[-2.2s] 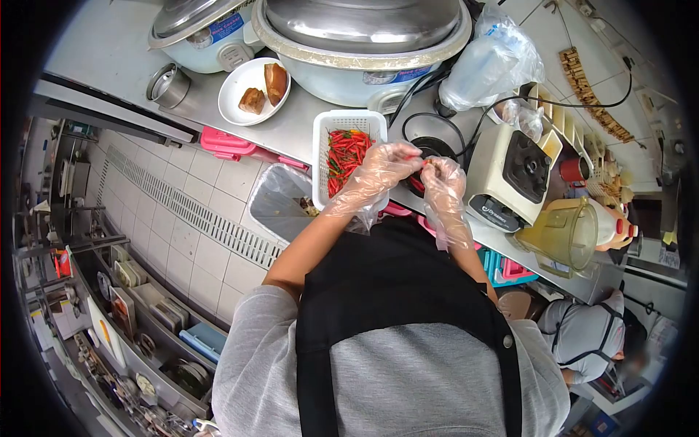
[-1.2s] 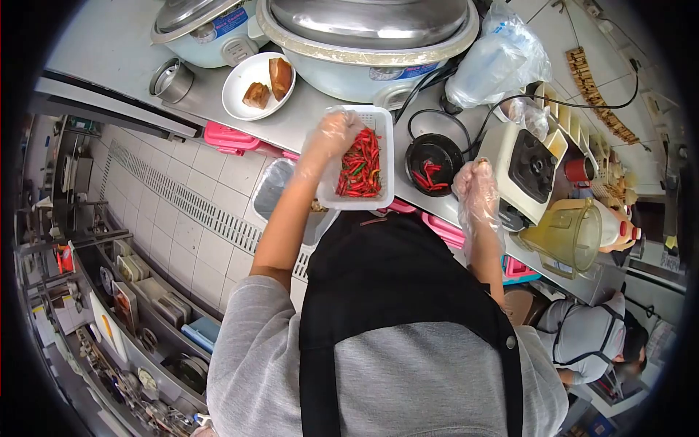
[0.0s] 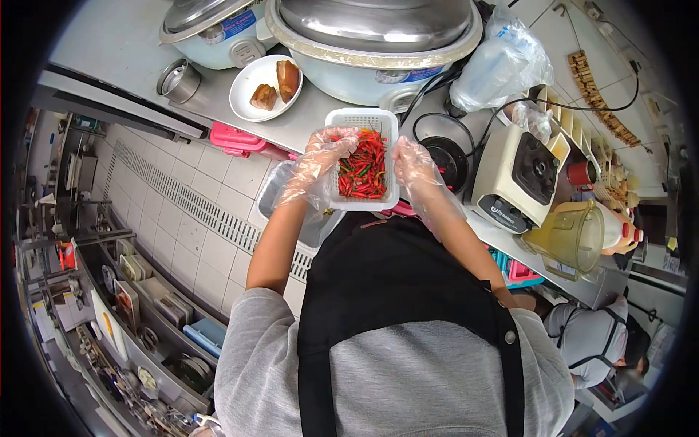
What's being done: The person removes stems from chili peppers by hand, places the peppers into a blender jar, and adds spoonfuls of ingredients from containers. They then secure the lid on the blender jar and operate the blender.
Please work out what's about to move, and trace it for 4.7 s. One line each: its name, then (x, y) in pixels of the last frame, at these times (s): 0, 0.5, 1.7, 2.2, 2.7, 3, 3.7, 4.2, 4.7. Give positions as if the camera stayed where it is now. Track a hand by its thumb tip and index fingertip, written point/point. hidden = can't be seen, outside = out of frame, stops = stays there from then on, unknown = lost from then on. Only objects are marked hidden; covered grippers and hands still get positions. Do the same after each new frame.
small bunch of red chili peppers: (341, 138) (354, 144) (375, 140) (377, 139) (389, 134) (386, 134) (384, 135) (436, 168) (432, 165)
left hand: (355, 139)/(356, 134) (360, 144)/(361, 144) (374, 135)/(377, 141) (377, 137)/(378, 140) (381, 131)/(381, 134) (381, 130)/(381, 135) (380, 135)/(381, 136) (425, 154)/(429, 155) (432, 158)/(431, 163)
right hand: (398, 139)/(394, 152) (371, 150)/(373, 143) (390, 139)/(388, 132) (388, 144)/(391, 139) (401, 127)/(395, 128) (400, 133)/(397, 128) (417, 124)/(412, 126) (468, 143)/(463, 144) (438, 162)/(437, 165)

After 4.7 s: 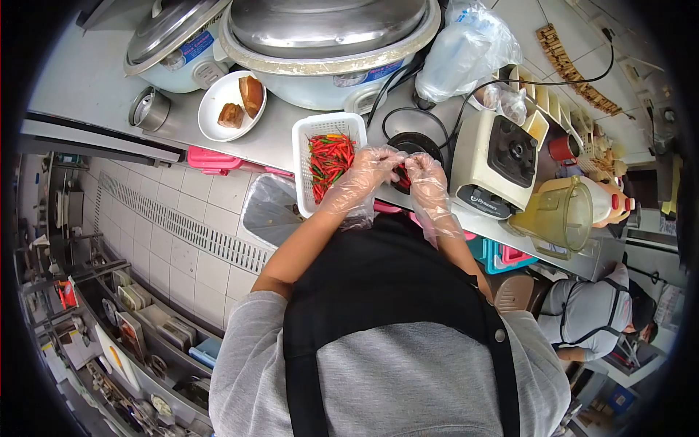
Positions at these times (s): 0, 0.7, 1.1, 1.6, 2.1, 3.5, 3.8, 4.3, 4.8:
small bunch of red chili peppers: (401, 164) (375, 162) (416, 157) (405, 170) (405, 170) (405, 170) hidden hidden hidden
red chili pepper: hidden hidden hidden hidden hidden (327, 160) (294, 142) (294, 122) hidden
left hand: (402, 156)/(402, 160) (382, 164)/(382, 165) (418, 156)/(419, 158) (390, 156)/(389, 152) (326, 142)/(327, 139) (344, 159)/(347, 157) (313, 139)/(319, 143) (311, 117)/(313, 121) (321, 164)/(321, 157)
right hand: (408, 159)/(408, 162) (387, 167)/(386, 166) (425, 157)/(422, 158) (451, 150)/(446, 152) (416, 162)/(413, 161) (350, 165)/(348, 162) (391, 145)/(389, 150) (397, 151)/(396, 166) (386, 171)/(384, 169)

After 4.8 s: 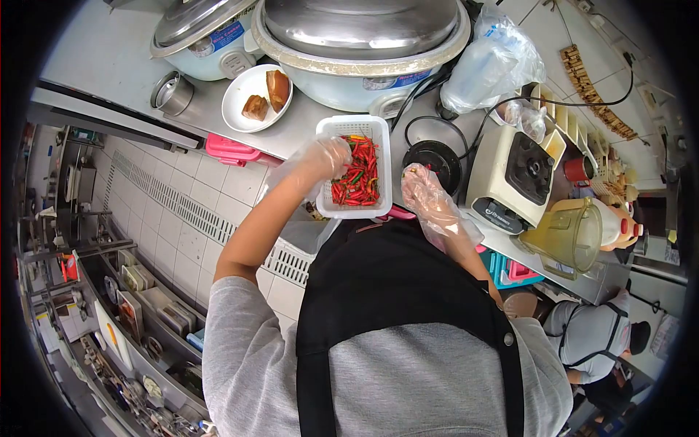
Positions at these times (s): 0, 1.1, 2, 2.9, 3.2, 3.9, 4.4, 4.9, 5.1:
white plastic basket of chilies: (355, 167) (355, 167) (355, 167) (355, 167) (355, 167) (355, 167) (353, 162) (369, 155) (368, 169)
small bunch of red chili peppers: hidden hidden (355, 160) (443, 164) (422, 178) hidden hidden hidden hidden
left hand: (342, 163)/(343, 157) (356, 189)/(349, 183) (371, 164)/(372, 163) (457, 169)/(451, 169) (409, 161)/(408, 146) (223, 198)/(225, 195) (271, 200)/(276, 200) (234, 252)/(238, 250) (176, 256)/(181, 254)
right hand: (408, 176)/(406, 175) (404, 170)/(402, 173) (378, 175)/(380, 171) (490, 157)/(481, 161) (450, 146)/(442, 149) (273, 211)/(273, 198) (305, 211)/(309, 203) (357, 202)/(351, 194) (340, 221)/(347, 207)

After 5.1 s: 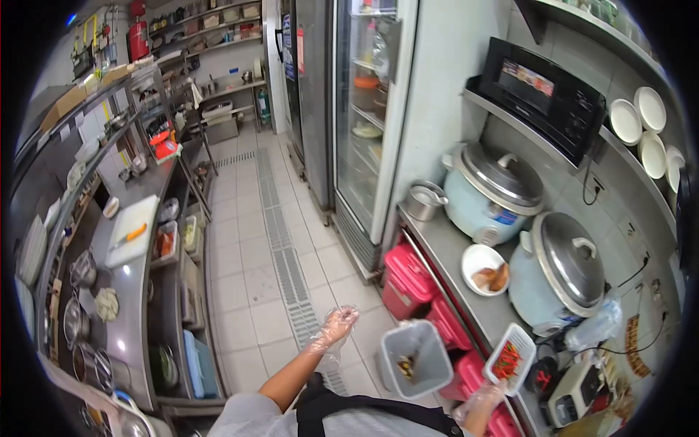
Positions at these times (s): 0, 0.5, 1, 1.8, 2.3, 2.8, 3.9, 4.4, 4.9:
white plastic basket of chilies: (509, 359) (486, 314) (453, 238) (382, 93) (409, 40) (451, 43) (453, 47) hidden hidden
glass refrigerator door: (369, 126) (369, 126) (378, 101) (307, 74) (291, 64) (290, 59) (296, 63) (310, 97) (325, 117)
left hand: (358, 313)/(355, 314) (370, 92)/(373, 97) (380, 39)/(393, 47) (247, 49)/(266, 47) (225, 60)/(229, 58) (222, 64)/(229, 60) (230, 58)/(239, 55) (250, 53)/(255, 46) (273, 75)/(279, 64)
right hand: (506, 378)/(506, 373) (484, 327)/(489, 323) (443, 229)/(451, 230) (365, 79)/(372, 80) (388, 27)/(389, 28) (437, 26)/(440, 30) (440, 36)/(448, 35) (324, 96)/(340, 83) (346, 268)/(363, 276)

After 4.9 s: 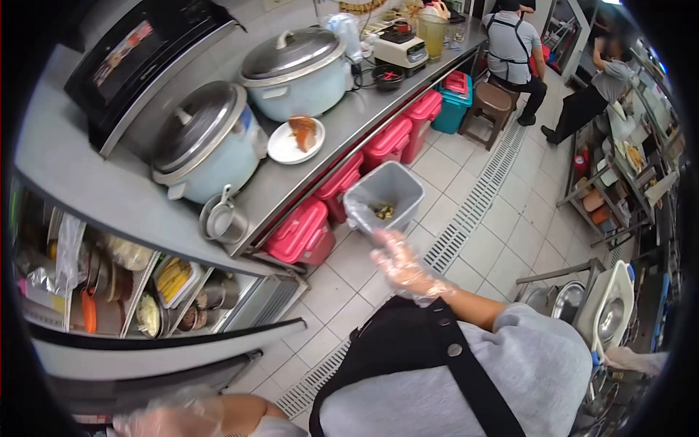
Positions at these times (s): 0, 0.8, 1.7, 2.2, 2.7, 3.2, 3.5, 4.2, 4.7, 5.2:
black blender lid: (388, 78) (388, 78) (388, 78) (388, 78) (387, 77) (408, 38) (423, 12) (429, 14) (434, 4) (416, 4)
gray lined trash bin: (384, 199) (385, 194) (438, 262) (519, 298) hidden hidden hidden hidden hidden hidden
glass refrigerator door: (153, 371) (184, 331) (184, 331) (184, 331) hidden hidden hidden hidden hidden hidden
right hand: (376, 254)/(377, 232) (484, 121)/(482, 121) (477, 126)/(476, 128) (473, 132)/(470, 132) (401, 64)/(400, 72) (426, 31)/(422, 33) (440, 9)/(431, 8) (443, 14)/outside (445, 4)/outside outside

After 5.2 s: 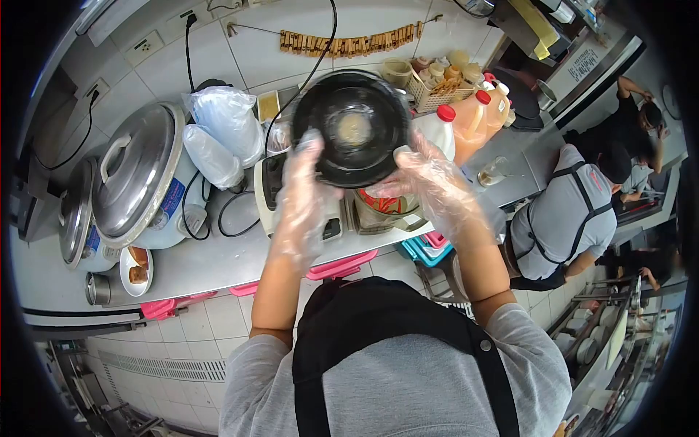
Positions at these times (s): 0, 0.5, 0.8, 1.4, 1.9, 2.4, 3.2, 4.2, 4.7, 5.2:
black blender lid: (351, 129) (232, 241) (239, 237) (239, 237) (239, 237) hidden hidden hidden hidden hidden
translucent yellowish blender jar: (386, 202) (386, 202) (386, 202) (379, 193) (352, 191) (391, 206) (563, 295) (630, 272) (636, 259) (643, 248)
left hand: (315, 138)/(316, 133) (218, 246)/(231, 243) (258, 263)/(274, 268) (385, 255)/(383, 236) (361, 233)/(364, 236) (423, 229)/(422, 228) (588, 303)/(582, 305) (638, 272)/(635, 275) (642, 251)/(640, 252) (649, 240)/(648, 241)
right hand: (402, 148)/(396, 121) (449, 181)/(448, 178) (450, 205)/(450, 202) (404, 250)/(401, 239) (463, 293)/(454, 291) (578, 380)/(579, 381) unknown

